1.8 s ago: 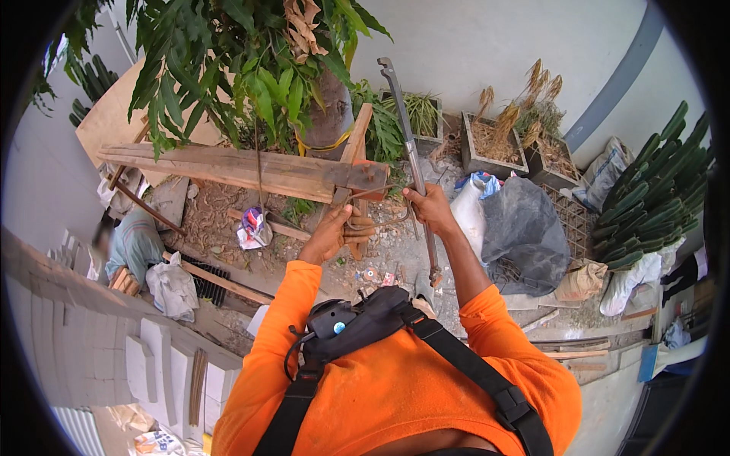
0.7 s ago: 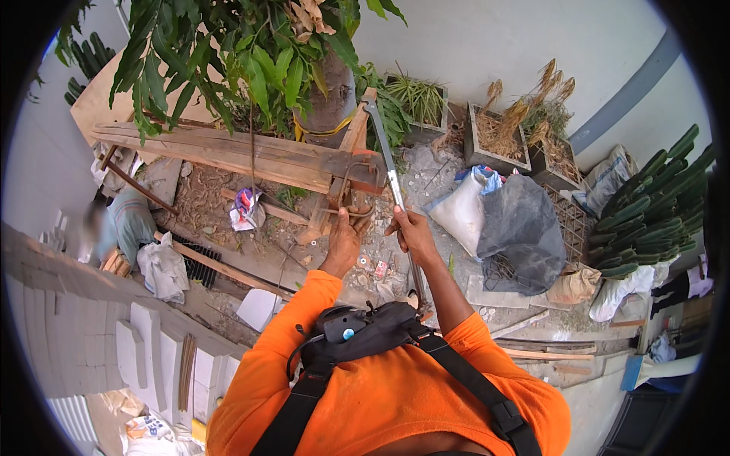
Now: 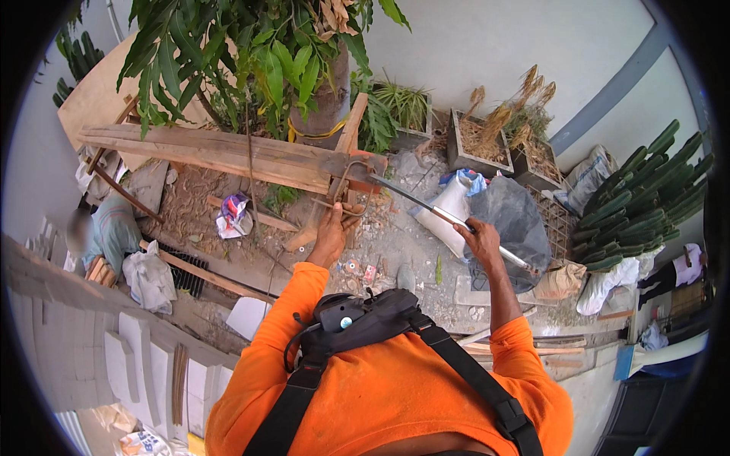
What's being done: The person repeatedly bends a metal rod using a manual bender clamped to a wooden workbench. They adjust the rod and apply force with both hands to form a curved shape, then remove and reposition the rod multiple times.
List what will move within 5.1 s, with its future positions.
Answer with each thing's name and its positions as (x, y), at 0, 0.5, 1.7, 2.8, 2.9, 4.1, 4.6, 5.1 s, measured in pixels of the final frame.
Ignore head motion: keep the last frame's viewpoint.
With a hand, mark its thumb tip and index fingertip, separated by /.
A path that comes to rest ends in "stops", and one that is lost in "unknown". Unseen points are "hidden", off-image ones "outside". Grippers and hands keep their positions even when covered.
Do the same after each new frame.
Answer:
long steel rebar bending lever: (447, 218) (442, 228) (388, 165) (377, 171) (377, 171) (383, 166) (410, 149) (412, 135)
rebar rod bent into a loop: (351, 187) (349, 187) (361, 182) (355, 201) (355, 201) (354, 194) (348, 194) (344, 194)
left hand: (337, 203)/(348, 207) (332, 201)/(346, 207) (368, 184)/(355, 176) (330, 220)/(345, 220) (330, 220)/(345, 221) (328, 206)/(343, 217) (325, 206)/(338, 217) (321, 203)/(333, 215)
right hand: (455, 227)/(468, 231) (447, 241)/(462, 249) (411, 175)/(411, 171) (385, 188)/(394, 193) (386, 188)/(394, 193) (392, 180)/(403, 184) (426, 146)/(429, 156) (423, 134)/(421, 127)

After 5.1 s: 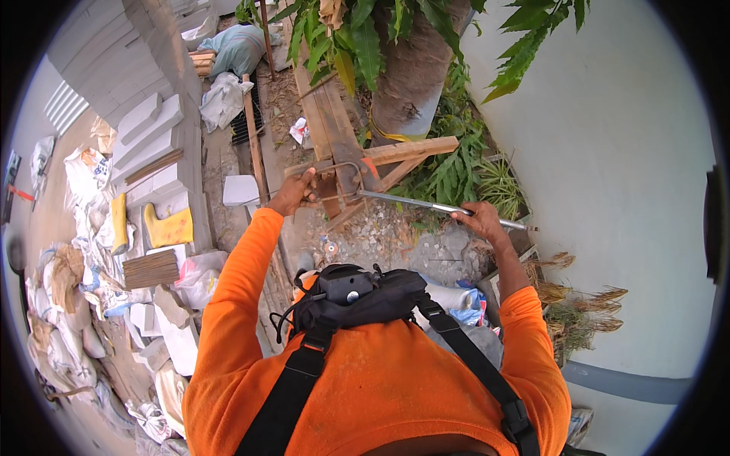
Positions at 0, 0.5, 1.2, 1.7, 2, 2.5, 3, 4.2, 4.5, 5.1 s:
long steel rebar bending lever: (445, 209) (446, 206) (445, 209) (442, 214) (441, 220) (417, 262) (361, 295) (346, 300) (312, 290) (351, 244)
rebar rod bent into a loop: (338, 182) (337, 181) (337, 181) (335, 181) (335, 182) (342, 181) (354, 190) stops
left hand: (314, 168)/(313, 185) (313, 167)/(312, 183) (313, 167)/(312, 184) (312, 166)/(312, 183) (312, 166)/(312, 183) (317, 166)/(318, 182) (340, 174)/(340, 190) (337, 177)/(337, 193) (339, 175)/(338, 192) (334, 185)/(334, 200)
right hand: (452, 217)/(463, 213) (451, 213)/(464, 211) (450, 218)/(461, 213) (445, 221)/(457, 220) (443, 227)/(456, 226) (416, 270)/(428, 283) (352, 291)/(357, 316) (336, 291)/(342, 318) (306, 272)/(307, 299) (327, 248)/(349, 252)

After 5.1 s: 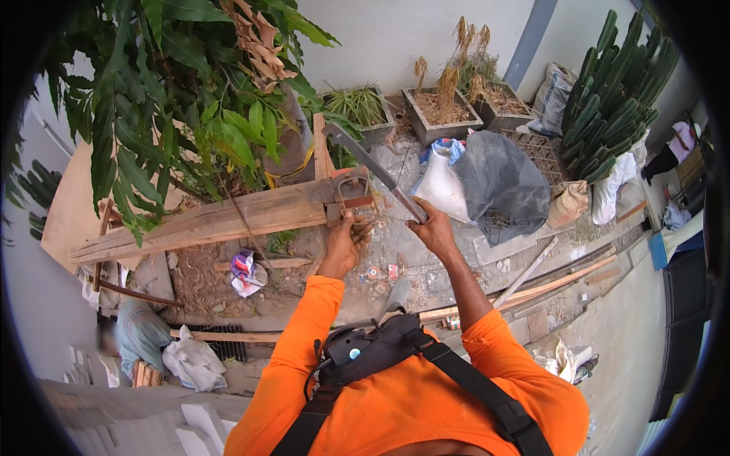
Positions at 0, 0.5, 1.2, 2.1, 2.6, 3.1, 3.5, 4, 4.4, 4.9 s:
long steel rebar bending lever: (407, 201) (376, 158) (402, 163) (438, 209) (447, 208) (434, 253) (449, 208) (439, 178) (440, 211) (430, 238)
rebar rod bent into a loop: (355, 198) (358, 190) (387, 192) (355, 209) (353, 206) (347, 205) (359, 201) (356, 210) (349, 209) (350, 208)
left hand: (346, 213)/(359, 218) (359, 209)/(359, 202) (366, 216)/(370, 212) (359, 231)/(358, 224) (348, 226)/(353, 222) (339, 224)/(345, 223) (357, 222)/(358, 213) (364, 232)/(371, 228) (349, 232)/(356, 230) (347, 230)/(354, 229)
right hand: (408, 223)/(414, 204) (371, 177)/(376, 178) (391, 186)/(399, 199) (444, 215)/(455, 228) (456, 212)/(467, 215) (437, 258)/(450, 269) (456, 215)/(468, 218) (449, 179)/(458, 177) (448, 216)/(462, 220) (434, 243)/(447, 253)

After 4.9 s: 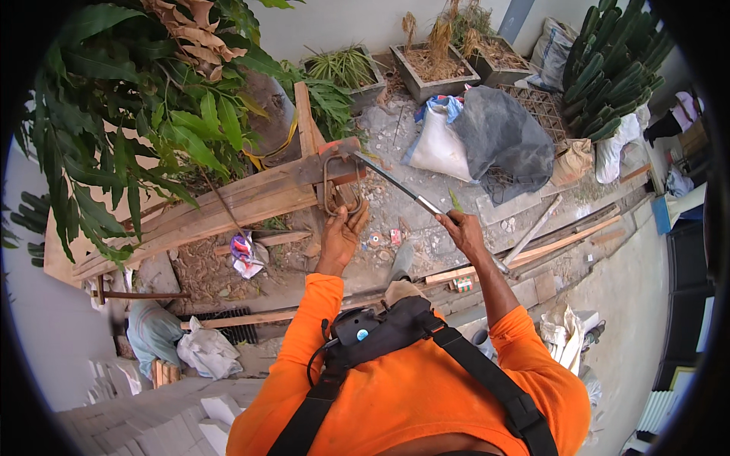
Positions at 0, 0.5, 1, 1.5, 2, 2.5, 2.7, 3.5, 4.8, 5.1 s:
long steel rebar bending lever: (433, 210) (447, 163) (452, 184) (446, 161) (475, 238) (524, 234) (560, 191) hidden (477, 156) (477, 155)
rebar rod bent into a loop: (343, 185) (344, 185) (347, 185) (350, 186) (456, 252) (500, 251) hidden hidden hidden hidden
long rusty rebar rod: (225, 206) (225, 206) (225, 206) (225, 206) (225, 206) (225, 206) (225, 206) (225, 206) (390, 153) (406, 142)
left hand: (343, 209)/(350, 207) (342, 205)/(352, 204) (340, 207)/(353, 205) (362, 203)/(365, 201) (376, 261)/(375, 256) (323, 315)/(325, 315) (314, 320)/(315, 319) (209, 255)/(219, 251) (423, 153)/(430, 151) (429, 144)/(436, 143)
right hand: (439, 216)/(452, 225) (454, 170)/(471, 169) (452, 193)/(469, 193) (444, 175)/(455, 176) (466, 250)/(467, 256) (513, 239)/(513, 248) (550, 190)/(552, 202) (441, 315)/(443, 320) (483, 168)/(487, 169) (489, 172)/(493, 171)

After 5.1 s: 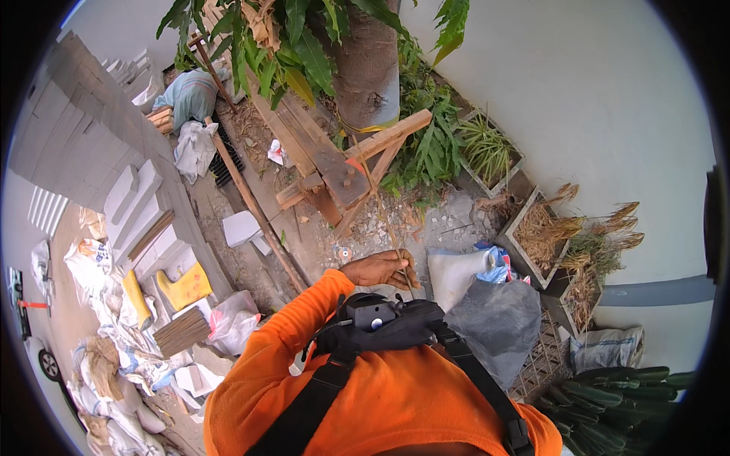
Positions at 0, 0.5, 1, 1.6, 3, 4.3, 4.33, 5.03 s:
long steel rebar bending lever: (453, 317) (452, 317) (452, 316) (473, 245) (440, 173) (420, 261) (409, 272) (400, 286)
long rusty rebar rod: (390, 234) (381, 228) (374, 225) (376, 221) (378, 231) (315, 238) (311, 234) (317, 219)
left hand: (406, 259)/(412, 265) (400, 256)/(408, 258) (394, 248)/(403, 263) (393, 248)/(401, 261) (390, 244)/(400, 254) (318, 264)/(315, 277) (305, 255)/(300, 267) (298, 244)/(293, 257)
right hand: (436, 334)/(439, 338) (434, 335)/(437, 339) (442, 328)/(444, 334) (470, 256)/(473, 265) (444, 181)/(453, 172) (420, 263)/(440, 275) (407, 273)/(424, 287) (391, 288)/(405, 304)

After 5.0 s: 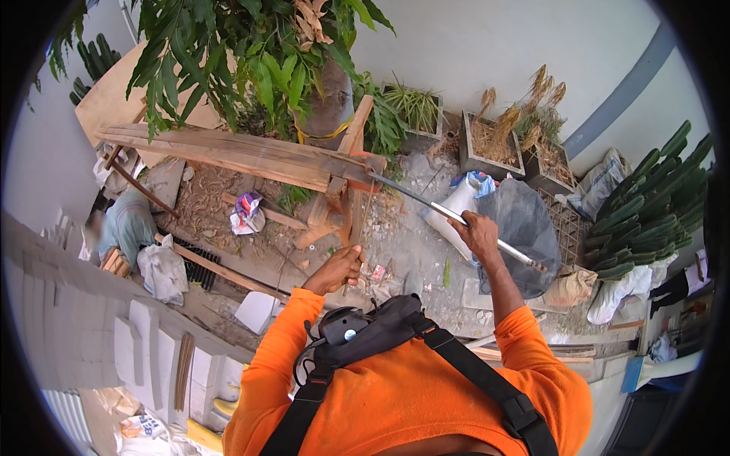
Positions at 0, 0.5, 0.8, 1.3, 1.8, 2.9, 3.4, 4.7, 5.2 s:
long steel rebar bending lever: (454, 217) (432, 237) (461, 216) (455, 203) (440, 193) (451, 196) (446, 174) (419, 137) (422, 139)
long rusty rebar rod: (367, 205) (359, 196) (374, 181) (377, 163) (368, 175) (364, 178) (363, 179) (349, 176) (351, 178)
left hand: (358, 245)/(360, 260) (338, 239)/(336, 254) (360, 241)/(363, 256) (430, 211)/(435, 212) (408, 202)/(402, 204) (336, 199)/(331, 219) (335, 198)/(331, 225) (323, 194)/(313, 222) (322, 197)/(314, 223)
right hand: (450, 222)/(466, 227) (433, 241)/(449, 251) (460, 227)/(470, 239) (438, 221)/(439, 223) (438, 213)/(441, 215) (447, 211)/(452, 216) (451, 173)/(457, 188) (426, 138)/(425, 133) (426, 143)/(431, 133)

